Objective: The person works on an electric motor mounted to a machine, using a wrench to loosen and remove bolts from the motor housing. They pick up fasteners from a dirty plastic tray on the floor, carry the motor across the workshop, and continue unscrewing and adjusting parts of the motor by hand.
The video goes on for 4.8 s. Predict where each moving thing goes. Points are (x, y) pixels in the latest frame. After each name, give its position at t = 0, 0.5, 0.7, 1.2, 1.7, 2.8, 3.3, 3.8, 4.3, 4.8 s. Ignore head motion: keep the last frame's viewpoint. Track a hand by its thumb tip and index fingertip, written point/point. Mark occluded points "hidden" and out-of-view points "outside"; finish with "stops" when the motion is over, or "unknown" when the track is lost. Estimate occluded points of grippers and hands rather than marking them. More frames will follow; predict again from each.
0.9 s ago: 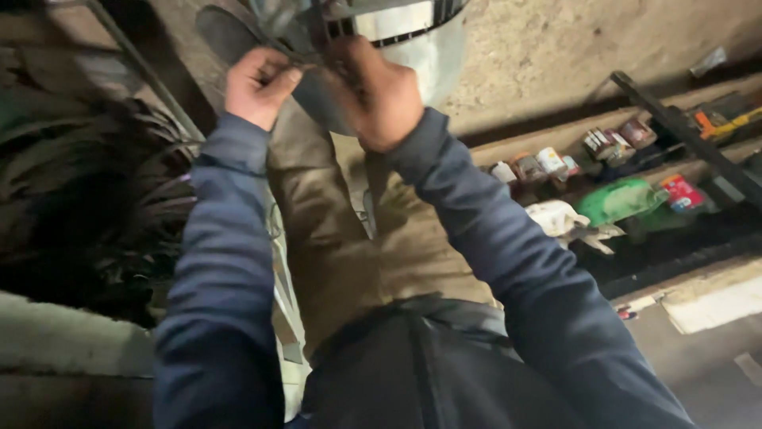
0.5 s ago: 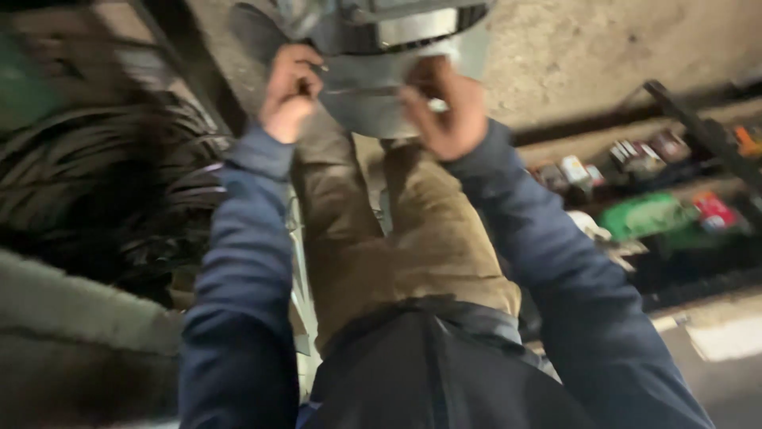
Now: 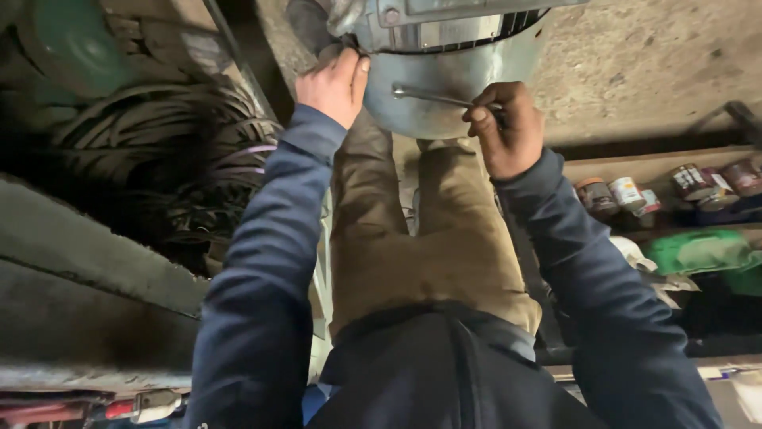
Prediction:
small metal wrench: (443, 99) (440, 112) (443, 115) (436, 122) (429, 123) (420, 118) (417, 117) (412, 117) (421, 116) (428, 120)
left hand: (366, 63)/(355, 64) (348, 52)/(358, 77) (356, 61)/(346, 61) (347, 51)/(354, 74) (355, 63)/(345, 59) (338, 56)/(351, 84) (345, 61)/(353, 85) (358, 76)/(348, 69) (339, 64)/(344, 87) (340, 68)/(342, 92)
right hand: (477, 107)/(487, 101) (469, 121)/(476, 116) (470, 124)/(479, 116) (463, 130)/(470, 120) (452, 130)/(458, 119) (441, 122)/(449, 112) (441, 121)/(447, 112) (435, 122)/(441, 113) stops

